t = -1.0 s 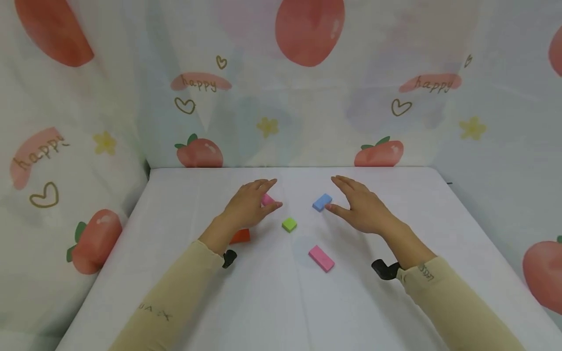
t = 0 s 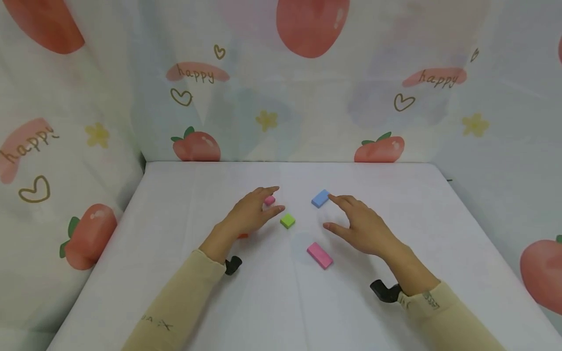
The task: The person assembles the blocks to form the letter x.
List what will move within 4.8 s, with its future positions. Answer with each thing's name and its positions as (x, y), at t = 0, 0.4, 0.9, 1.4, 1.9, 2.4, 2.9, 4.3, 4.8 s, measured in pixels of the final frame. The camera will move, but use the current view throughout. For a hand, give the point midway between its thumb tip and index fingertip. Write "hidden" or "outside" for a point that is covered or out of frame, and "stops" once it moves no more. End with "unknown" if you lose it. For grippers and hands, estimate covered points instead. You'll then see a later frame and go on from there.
pink rectangular block: (320, 255) (320, 255) (320, 255) (320, 255) (320, 255) (319, 254) (319, 253) (317, 244) (314, 242)
left hand: (292, 198) (294, 206) (296, 214) stops
right hand: (337, 210) (337, 223) (331, 242) (330, 253) (328, 253) (329, 256) (327, 253) (325, 244) (322, 242)

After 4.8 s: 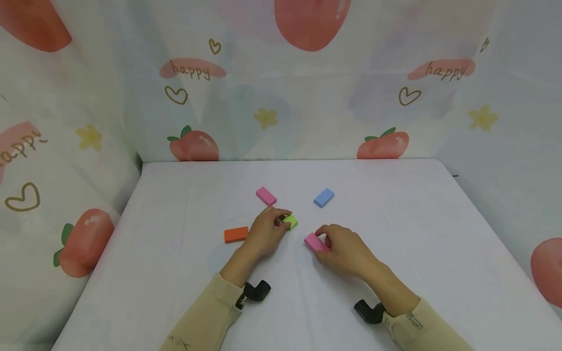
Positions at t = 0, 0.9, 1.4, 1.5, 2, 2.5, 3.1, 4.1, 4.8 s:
pink rectangular block: (317, 244) (310, 241) (307, 240) (307, 239) (305, 237) (304, 234) stops
right hand: (326, 244) (319, 241) (317, 239) (316, 238) (314, 236) (312, 233) (309, 231) stops

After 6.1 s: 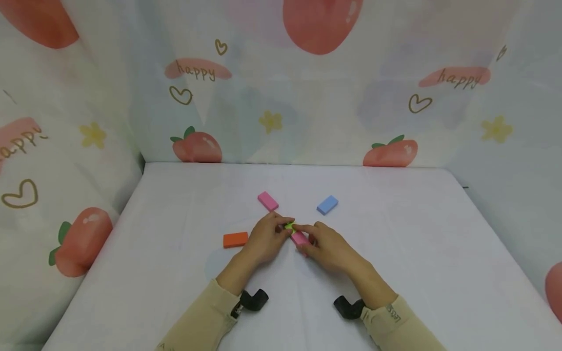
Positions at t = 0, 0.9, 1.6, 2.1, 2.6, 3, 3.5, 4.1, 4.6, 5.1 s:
left hand: (303, 225) (303, 224) (303, 225) (304, 226) (306, 226) (302, 226) (291, 228) (275, 230) (260, 237) (252, 240)

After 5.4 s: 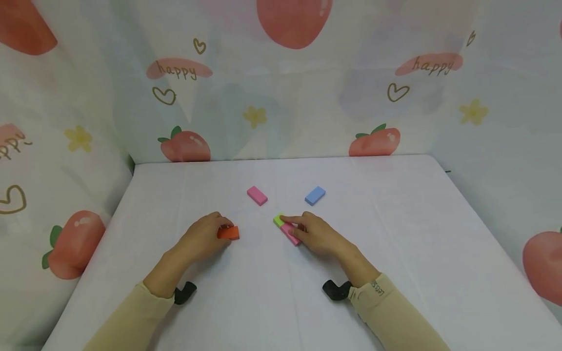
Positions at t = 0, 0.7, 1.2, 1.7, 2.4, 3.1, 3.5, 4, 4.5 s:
orange rectangular block: (228, 233) (235, 233) (244, 233) (255, 231) (262, 230) (268, 230) stops
left hand: (241, 233) (248, 234) (258, 234) (269, 232) (275, 230) (279, 231) stops

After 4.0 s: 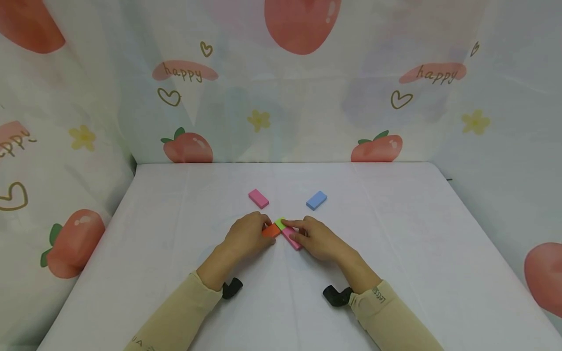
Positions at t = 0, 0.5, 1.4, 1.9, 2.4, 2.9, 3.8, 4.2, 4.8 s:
right hand: (296, 229) (296, 229) (296, 229) (296, 229) (297, 229) (296, 228) (297, 229) (298, 227) (309, 216)

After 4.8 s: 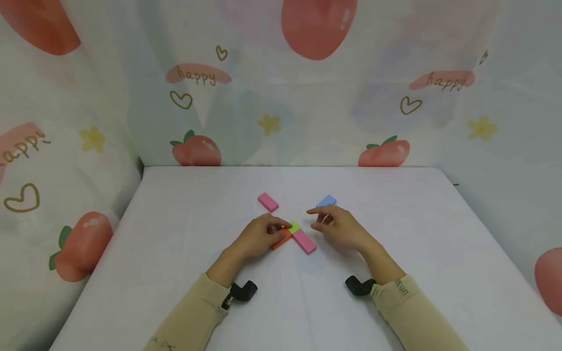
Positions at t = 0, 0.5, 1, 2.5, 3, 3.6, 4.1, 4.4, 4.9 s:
blue rectangular block: (327, 202) (327, 202) (326, 204) (320, 208) (312, 211) (309, 215) stops
right hand: (320, 220) (333, 204) (335, 202) (325, 211) (317, 215) (313, 220) stops

